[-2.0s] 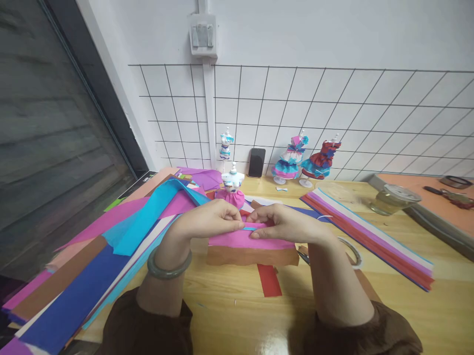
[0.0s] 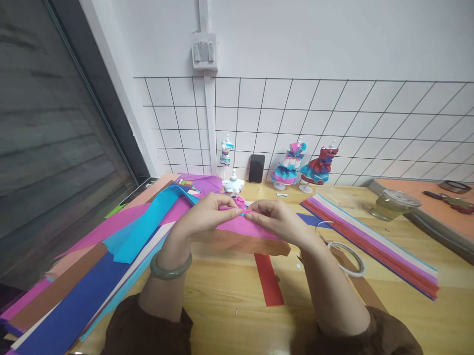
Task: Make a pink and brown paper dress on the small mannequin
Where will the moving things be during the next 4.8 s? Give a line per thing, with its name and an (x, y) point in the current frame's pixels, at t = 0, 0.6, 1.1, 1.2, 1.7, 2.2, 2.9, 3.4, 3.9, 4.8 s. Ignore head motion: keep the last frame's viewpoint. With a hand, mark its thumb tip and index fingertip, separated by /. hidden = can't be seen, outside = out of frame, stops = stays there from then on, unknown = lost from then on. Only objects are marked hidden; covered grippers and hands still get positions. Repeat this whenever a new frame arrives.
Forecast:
pink and brown paper panel with blue stripe: (248, 231) (257, 224) (260, 224) (259, 223) (259, 223) (258, 228) (259, 215) (257, 216) stops
small mannequin with pink skirt: (234, 190) (234, 190) (233, 191) (233, 191) (229, 195) (229, 210) (239, 221) (242, 217) (240, 217) (235, 224)
left hand: (243, 211)/(239, 218) (222, 182)/(219, 189) (236, 200)/(228, 179) (236, 198)/(229, 178) (237, 190)/(224, 172) (232, 190)/(234, 179) (241, 195)/(242, 174) (239, 198)/(249, 185) (246, 200)/(253, 188) (243, 196)/(246, 196)
right hand: (247, 214)/(247, 222) (255, 206)/(253, 212) (260, 205)/(258, 212) (260, 206)/(258, 213) (262, 206)/(260, 213) (265, 210)/(263, 215) (269, 200)/(266, 203) (266, 203)/(264, 205) stops

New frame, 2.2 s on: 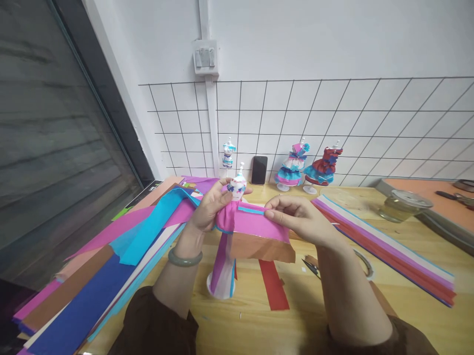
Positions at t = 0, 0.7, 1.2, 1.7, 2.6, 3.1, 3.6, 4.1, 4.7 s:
pink and brown paper panel with blue stripe: (261, 231) (262, 217) (259, 218) (259, 219) (257, 217) (261, 219) stops
small mannequin with pink skirt: (231, 212) (242, 224) (244, 219) (243, 219) (238, 227) (236, 235) stops
left hand: (234, 193)/(236, 181) (243, 198)/(244, 176) (241, 200)/(251, 188) (248, 202)/(256, 190) (245, 198)/(249, 199) (245, 196)/(243, 205) (247, 196)/(244, 206) (246, 196)/(237, 207) (246, 197)/(242, 205)
right hand: (267, 213)/(266, 217) (271, 202)/(269, 205) (269, 205)/(267, 207) (268, 206)/(266, 209) (266, 204)/(265, 206) stops

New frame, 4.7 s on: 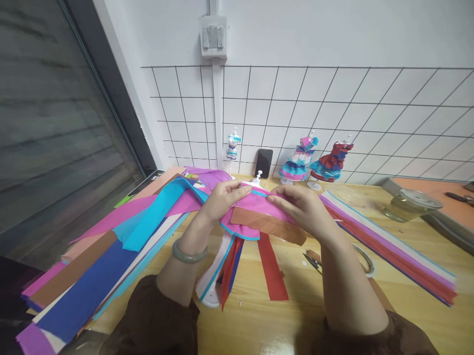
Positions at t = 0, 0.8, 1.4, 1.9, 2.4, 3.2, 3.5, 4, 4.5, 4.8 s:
pink and brown paper panel with blue stripe: (267, 214) (267, 216) (265, 218) (266, 221) (282, 250) (277, 227) (276, 226) (274, 228) (271, 225) (270, 223)
small mannequin with pink skirt: (238, 230) (240, 226) (238, 224) (237, 223) (238, 211) (235, 200) (235, 201) (236, 201) (239, 179) (239, 179)
left hand: (252, 189)/(248, 196) (254, 195)/(252, 194) (249, 192)/(249, 187) (243, 196)/(245, 183) (239, 188)/(242, 179) (234, 175)/(236, 167) (235, 177)/(239, 167) (239, 178)/(237, 164) (264, 193)/(257, 170) (264, 199)/(263, 192)
right hand: (270, 197)/(270, 202) (267, 197)/(268, 206) (264, 198)/(259, 203) (266, 201)/(259, 204) (266, 228)/(272, 242) (268, 205)/(266, 216) (266, 204)/(264, 214) (265, 204)/(265, 216) (268, 201)/(265, 212) (267, 203)/(263, 212)

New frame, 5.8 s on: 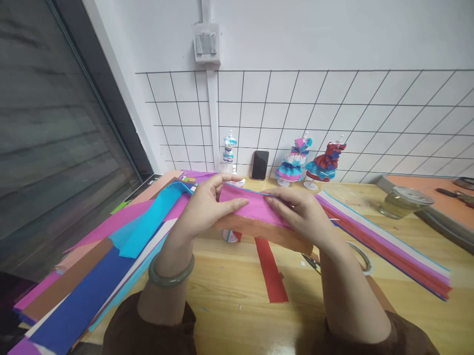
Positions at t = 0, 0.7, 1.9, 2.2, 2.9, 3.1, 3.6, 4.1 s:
pink and brown paper panel with blue stripe: (256, 214) (254, 215) (249, 212) (249, 213) (249, 235) stops
left hand: (248, 201)/(245, 180) (231, 194)/(238, 188) (218, 196)/(229, 192) (231, 196)/(229, 191) (243, 197)/(244, 198) (241, 192)/(244, 193) (245, 199)/(244, 182) (244, 197)/(243, 200)
right hand: (270, 201)/(258, 197) (275, 204)/(258, 194) (272, 211)/(260, 204) (275, 207)/(264, 212) (259, 221)/(267, 236) (256, 225)/(264, 237) (254, 223)/(257, 232) (252, 219)/(260, 232)

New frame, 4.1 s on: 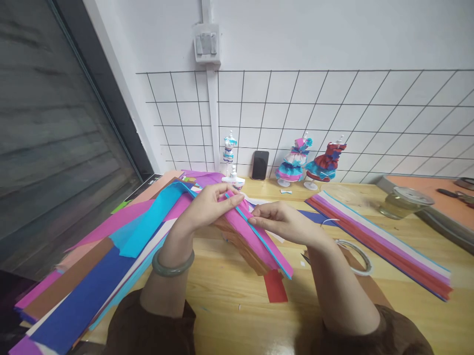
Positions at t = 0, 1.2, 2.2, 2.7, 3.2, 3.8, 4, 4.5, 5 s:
pink and brown paper panel with blue stripe: (248, 235) (233, 225) (228, 204) (227, 191) (244, 193) (265, 196) (286, 221) (371, 125) (383, 76)
left hand: (244, 197)/(243, 200) (230, 186)/(227, 193) (206, 172)/(205, 175) (189, 164)/(190, 167) (203, 169)/(205, 168) (201, 169)/(202, 168) (225, 184)/(228, 183) (310, 241)/(321, 243) (366, 340)/outside
right hand: (251, 219)/(260, 232) (249, 231)/(266, 238) (267, 215)/(273, 227) (276, 184)/(273, 194) (299, 178)/(298, 191) (359, 187)/(343, 199) (396, 219)/(376, 224) unknown

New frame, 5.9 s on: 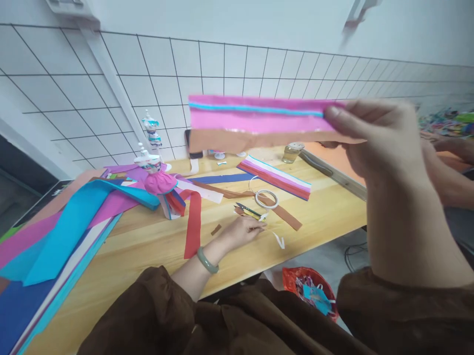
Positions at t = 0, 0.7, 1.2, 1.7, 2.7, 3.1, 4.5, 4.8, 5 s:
pink and brown paper panel with blue stripe: (267, 123) (298, 213) (236, 229) (235, 236) (239, 233) stops
white tape roll with loose tail: (266, 198) (266, 198) (266, 198) (266, 198) (265, 187) (260, 183) (321, 170) (324, 188) (326, 197)
left hand: (263, 229)/(270, 228) (253, 216)/(256, 214) (236, 200)/(239, 197) (250, 208)/(248, 198) (257, 218)/(263, 223) (267, 241)/(264, 236) (254, 224)/(261, 217) (254, 224)/(259, 222) (245, 218)/(248, 220)
right hand: (327, 113)/(320, 120) (322, 206)/(322, 213) (264, 219)/(270, 230) (260, 224)/(263, 231) (263, 194)/(265, 197) (258, 188)/(259, 191) (322, 168)/(319, 169) unknown

